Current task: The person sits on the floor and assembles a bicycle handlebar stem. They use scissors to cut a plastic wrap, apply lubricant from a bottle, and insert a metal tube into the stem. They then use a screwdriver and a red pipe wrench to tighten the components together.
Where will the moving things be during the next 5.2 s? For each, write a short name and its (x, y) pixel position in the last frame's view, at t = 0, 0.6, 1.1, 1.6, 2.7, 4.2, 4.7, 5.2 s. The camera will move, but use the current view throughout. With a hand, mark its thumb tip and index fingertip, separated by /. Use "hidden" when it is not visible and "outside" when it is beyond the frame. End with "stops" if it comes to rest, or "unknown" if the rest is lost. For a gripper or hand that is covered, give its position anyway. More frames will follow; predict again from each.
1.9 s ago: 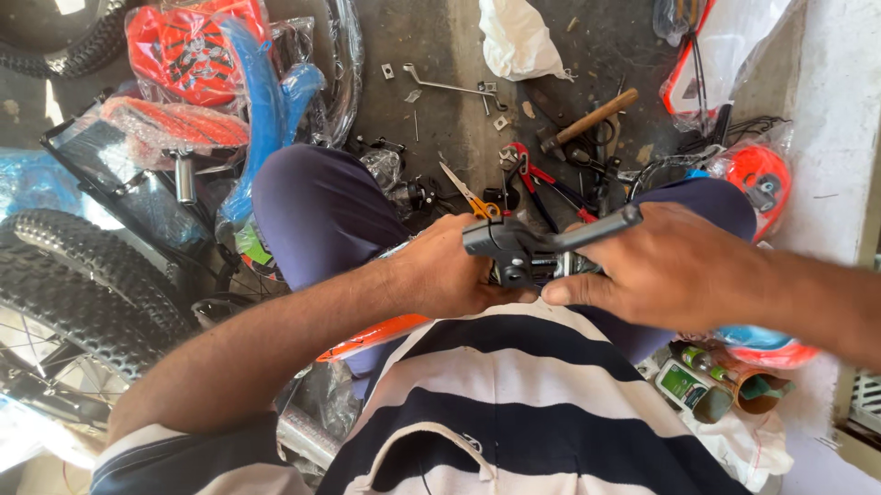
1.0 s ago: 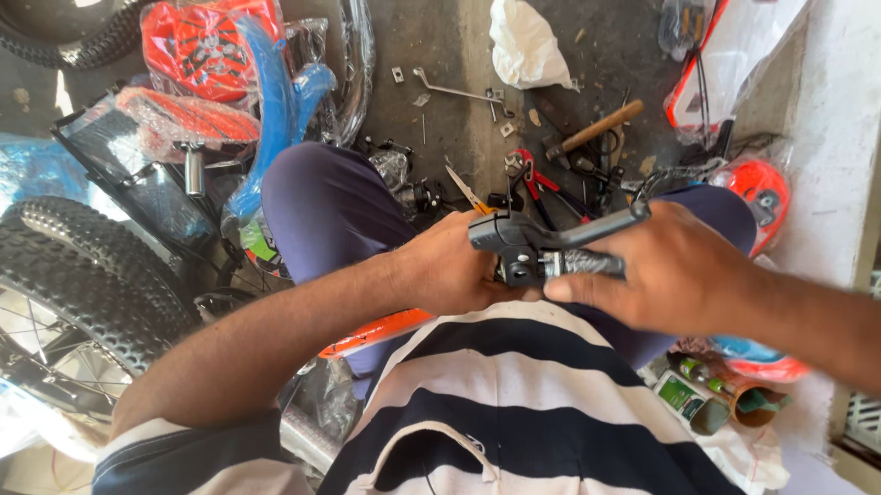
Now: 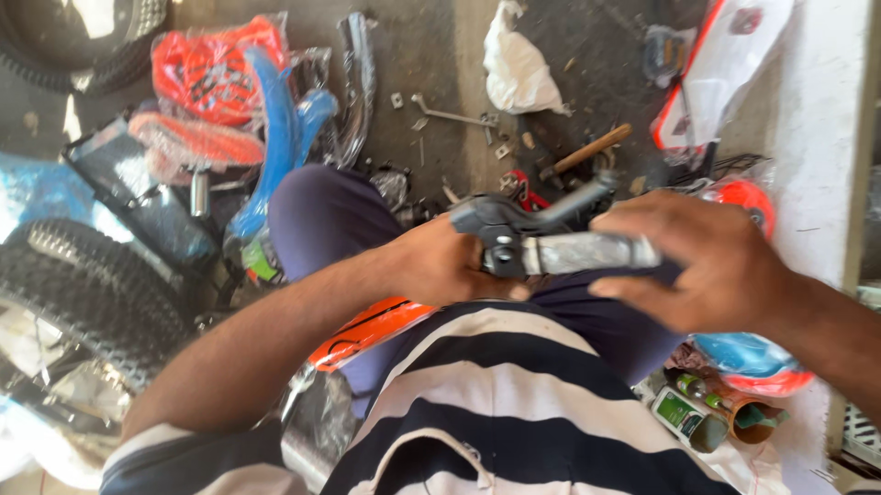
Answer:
black handlebar with orange pad: (406, 309) (408, 308) (404, 309) (409, 302) (481, 310) (495, 253) (481, 254) (444, 252)
left hand: (524, 299)/(536, 244) (522, 291)/(526, 250) (532, 306)/(536, 252) (534, 293)/(540, 240) (591, 202)/(573, 202) (635, 119)/(609, 144) (577, 128)/(554, 140) (577, 133)/(553, 151)
right hand: (601, 282)/(602, 219) (618, 256)/(633, 207) (567, 274)/(571, 243) (560, 261)/(560, 227) (575, 230)/(570, 185) (483, 236)/(493, 178) (464, 267)/(462, 170) (423, 198)/(443, 183)

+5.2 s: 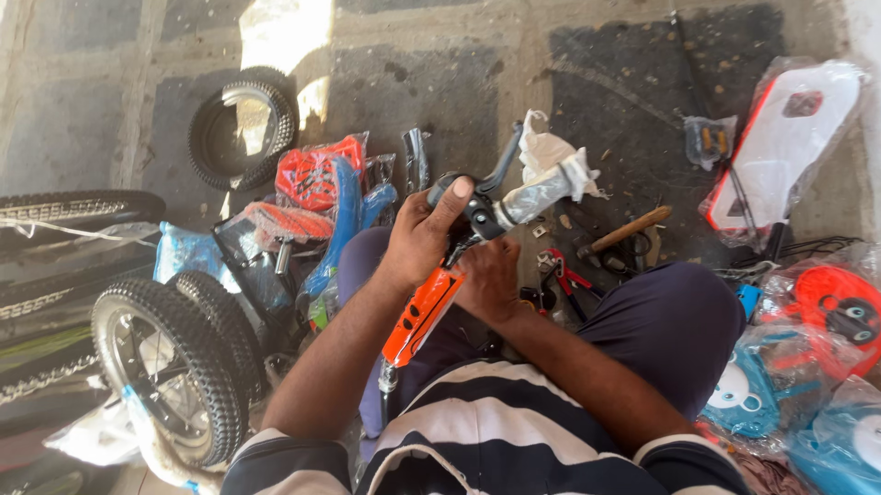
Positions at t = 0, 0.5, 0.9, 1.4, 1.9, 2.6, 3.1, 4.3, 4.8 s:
black handlebar with orange pad: (431, 300) (435, 325) (430, 274) (410, 286) (435, 203) (474, 187) (498, 169) (443, 280) (425, 311)
left hand: (467, 188)/(483, 211) (530, 231)/(509, 161) (514, 223)/(511, 197) (455, 194)/(438, 166) (373, 31)/(355, 8) outside outside (474, 163)/(493, 203) (514, 271)/(510, 281)
right hand: (444, 273)/(460, 262) (473, 237)/(448, 231) (447, 261)/(436, 247) (446, 275)/(450, 253) (560, 210)/(575, 179) (605, 176)/(566, 138) (597, 208)/(599, 134) (461, 291)/(458, 290) (515, 270)/(500, 232)

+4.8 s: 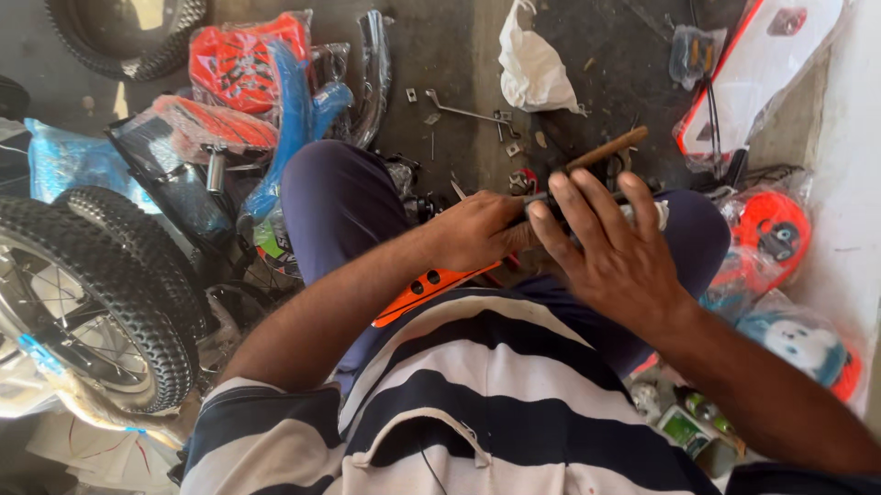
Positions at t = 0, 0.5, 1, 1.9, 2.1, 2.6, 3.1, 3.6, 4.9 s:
black handlebar with orange pad: (440, 282) (438, 236) (437, 242) (457, 247) (452, 246) (417, 305) (481, 213) (560, 39) (489, 56)
left hand: (542, 234)/(525, 236) (532, 255)/(523, 233) (539, 268)/(532, 252) (531, 327)/(520, 299) (532, 332)/(523, 304) (528, 278)/(510, 258) (587, 122)/(551, 122) outside (492, 72)/(481, 22)
right hand: (548, 236)/(545, 200) (545, 218)/(528, 177) (547, 265)/(535, 193) (601, 316)/(596, 291) (578, 335)/(590, 292) (636, 252)/(616, 226) (492, 265)/(490, 227) (526, 205)/(526, 180) (485, 250)/(483, 228)

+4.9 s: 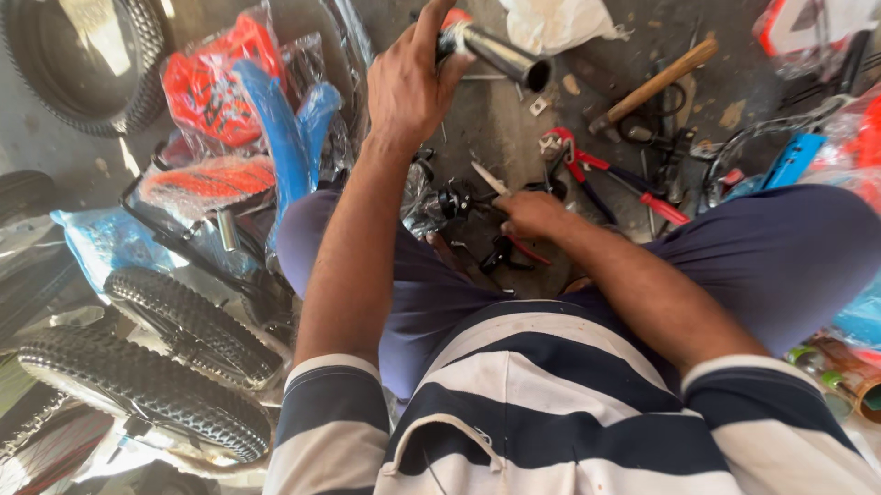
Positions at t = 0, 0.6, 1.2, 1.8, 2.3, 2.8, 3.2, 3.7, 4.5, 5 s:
black handlebar with orange pad: (465, 39) (445, 29) (504, 62) (513, 78) (512, 104) (440, 83) (444, 80) (458, 29) (513, 88) (513, 88)
loose black brake lever: (454, 201) (461, 209) (571, 170) (619, 181) (643, 171) (623, 147) (623, 134) (694, 126) (535, 118) (514, 72)
left hand: (473, 56)/outside (489, 51)/outside (512, 72)/outside (513, 84)/(518, 38) (523, 107)/(521, 76) (541, 125)/(535, 112) (540, 129)/(537, 111) (520, 124)/(525, 111) (529, 121)/(524, 106) (485, 95)/(490, 76)
right hand: (504, 227)/(497, 201) (490, 229)/(486, 212) (571, 192)/(571, 168) (634, 184)/(612, 160) (672, 133)/(647, 135) (657, 111)/(640, 127) (661, 98)/(636, 123) (753, 95)/(665, 129) (518, 147)/(539, 90) (542, 226)/(536, 213)

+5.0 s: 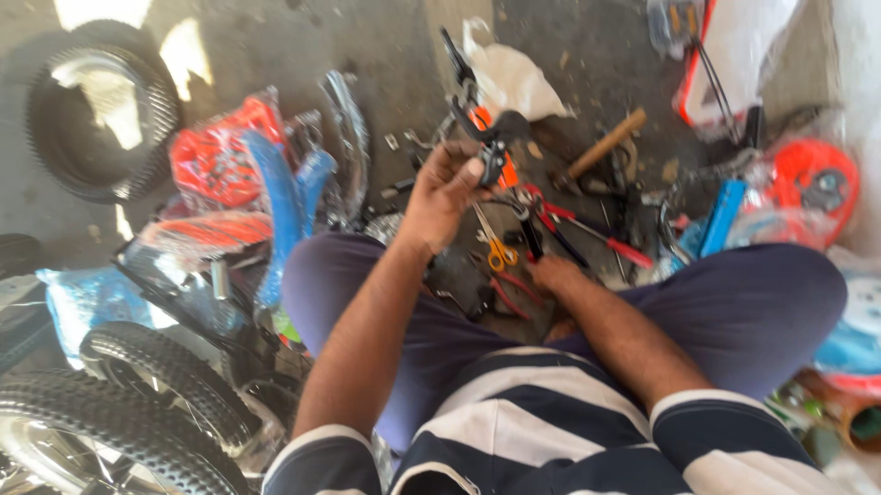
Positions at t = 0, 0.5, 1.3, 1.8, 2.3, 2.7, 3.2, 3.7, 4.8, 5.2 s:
black handlebar with orange pad: (504, 172) (504, 172) (504, 172) (504, 172) (504, 172) (504, 172) (504, 172) (504, 172) (490, 182) (474, 126)
loose black brake lever: (497, 140) (497, 134) (510, 154) (513, 166) (514, 166) (516, 162) (489, 212) (507, 259) (543, 274) (543, 274)
red-handled screwdriver: (531, 257) (533, 254) (569, 248) (567, 244) (565, 250) (568, 247) (617, 185) (625, 156) (632, 140) (601, 196)
left hand: (475, 163)/(478, 148) (481, 160)/(485, 143) (491, 173)/(495, 158) (500, 185)/(499, 174) (495, 187)/(497, 172) (496, 183)/(498, 168) (499, 214)/(490, 207) (506, 239)/(506, 231) (536, 113)/(502, 121) (502, 119)/(481, 111)
right hand: (536, 283)/(530, 271) (539, 261)/(542, 245) (586, 245)/(571, 226) (585, 260)/(583, 235) (585, 257)/(575, 236) (579, 251)/(576, 232) (623, 197)/(626, 178) (624, 172)/(628, 153) (629, 141)/(632, 125) (605, 192)/(608, 173)

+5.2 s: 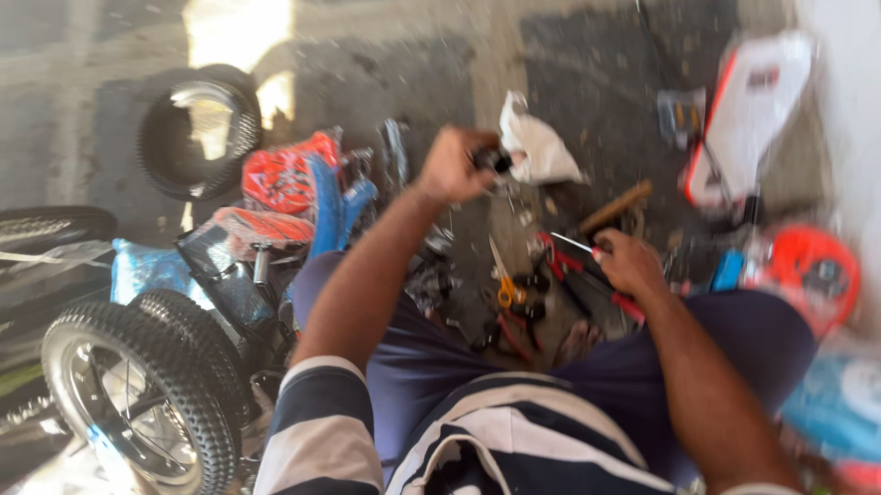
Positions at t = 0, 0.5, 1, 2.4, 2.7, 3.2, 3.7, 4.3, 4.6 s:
black handlebar with orange pad: (485, 165) (480, 155) (482, 136) (473, 165) (482, 172) (466, 175) (444, 180) (440, 188) (442, 179)
red-handled screwdriver: (589, 249) (517, 281) (474, 312) stops
red pipe wrench pliers: (564, 263) (564, 263) (564, 263) (571, 228) (587, 237) (685, 255) (602, 251) (585, 258) (675, 300)
left hand: (508, 163)/(492, 156) (518, 151)/(478, 153) (507, 137)/(503, 122) (502, 175)/(489, 158) (509, 181)/(489, 165) (517, 183)/(491, 171) (536, 179)/(504, 177) (525, 226)/(525, 207) (523, 223)/(522, 205)
right hand: (596, 252)/(600, 237) (527, 304)/(525, 290) (529, 315)/(528, 309) (558, 264)/(552, 258) (567, 270)/(559, 267) (631, 280)/(622, 279) (583, 292)/(577, 293) (588, 292)/(601, 266) (599, 303)/(616, 283)

